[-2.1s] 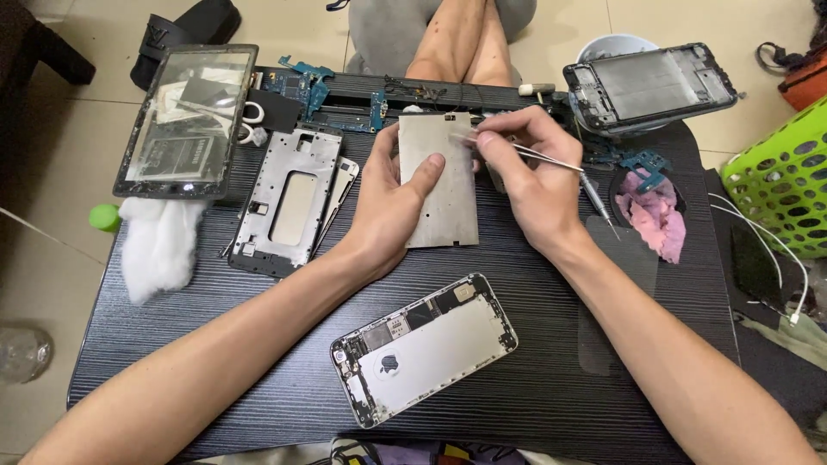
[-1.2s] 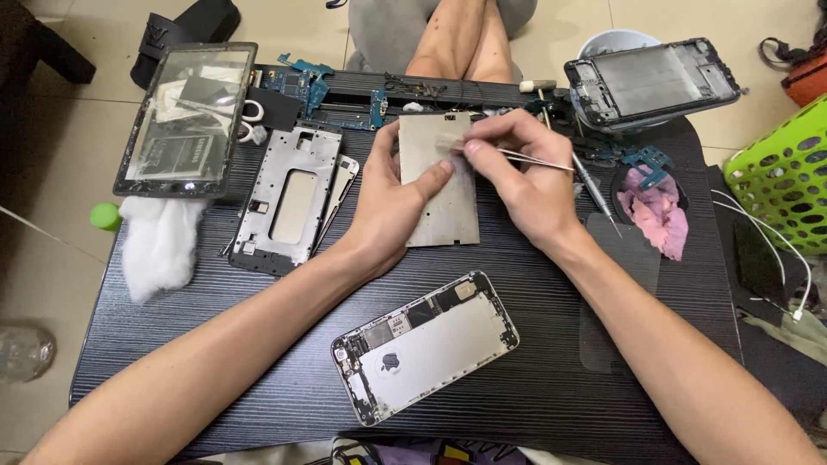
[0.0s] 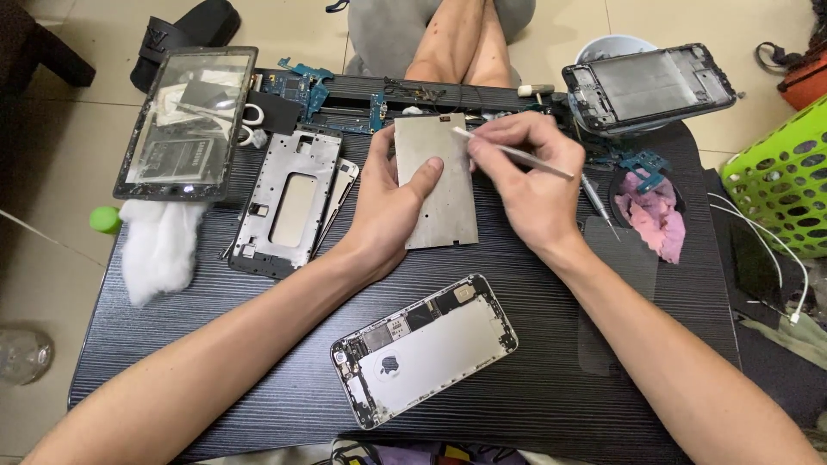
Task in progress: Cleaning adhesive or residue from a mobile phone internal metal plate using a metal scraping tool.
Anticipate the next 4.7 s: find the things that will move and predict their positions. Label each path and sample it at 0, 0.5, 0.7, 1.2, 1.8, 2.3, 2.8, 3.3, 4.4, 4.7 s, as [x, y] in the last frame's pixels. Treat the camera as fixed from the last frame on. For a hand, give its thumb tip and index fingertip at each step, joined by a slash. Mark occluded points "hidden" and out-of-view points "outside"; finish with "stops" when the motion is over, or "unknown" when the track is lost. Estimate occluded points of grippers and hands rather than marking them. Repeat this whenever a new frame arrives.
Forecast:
metal tweezers: [514, 154] [509, 158] [504, 164] [504, 162] [511, 157] [505, 163] [508, 167] [504, 170] stops
left hand: [437, 158]/[409, 126] [438, 157]/[411, 126] [438, 157]/[412, 126] [438, 157]/[412, 126] [438, 157]/[412, 126] [435, 156]/[410, 125] [417, 149]/[406, 122] [410, 147]/[404, 122] stops
right hand: [473, 142]/[484, 143] [469, 145]/[481, 145] [465, 154]/[475, 153] [464, 151]/[474, 149] [472, 146]/[483, 144] [464, 155]/[476, 155] [463, 161]/[477, 162] [461, 162]/[472, 164] stops

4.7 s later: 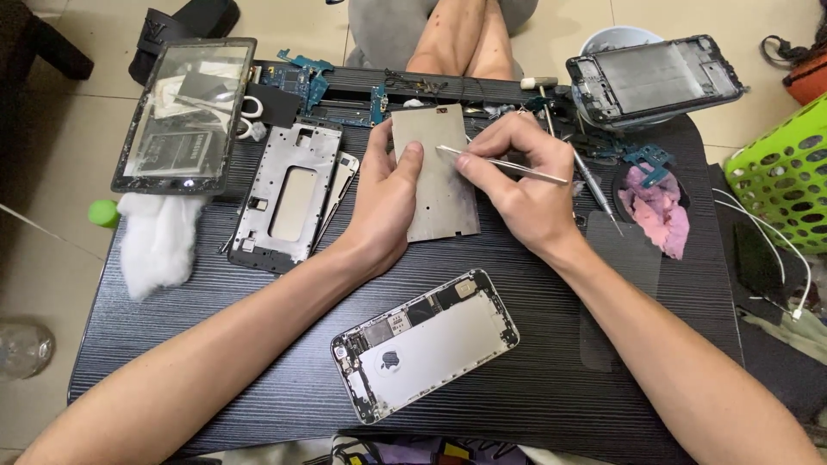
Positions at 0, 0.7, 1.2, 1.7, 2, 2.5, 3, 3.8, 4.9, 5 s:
thin rectangular metal plate: [435, 172] [435, 170] [438, 172] [440, 173] [440, 174] [441, 174] [437, 171] [436, 169] [450, 169] [452, 169]
metal tweezers: [504, 164] [505, 163] [512, 159] [515, 153] [519, 152] [515, 151] [523, 150] [527, 146] [527, 141] [531, 139]
left hand: [409, 141]/[404, 117] [416, 143]/[405, 115] [414, 143]/[406, 115] [421, 144]/[411, 116] [423, 144]/[414, 116] [422, 144]/[411, 116] [439, 163]/[399, 108] [453, 164]/[406, 125] [430, 129]/[415, 131] [446, 161]/[400, 121]
right hand: [461, 155]/[473, 158] [465, 153]/[475, 151] [469, 154]/[478, 142] [477, 151]/[481, 138] [480, 148]/[481, 136] [478, 149]/[482, 135] [480, 147]/[486, 133] [489, 132]/[496, 120] [484, 145]/[494, 118] [486, 143]/[499, 118]

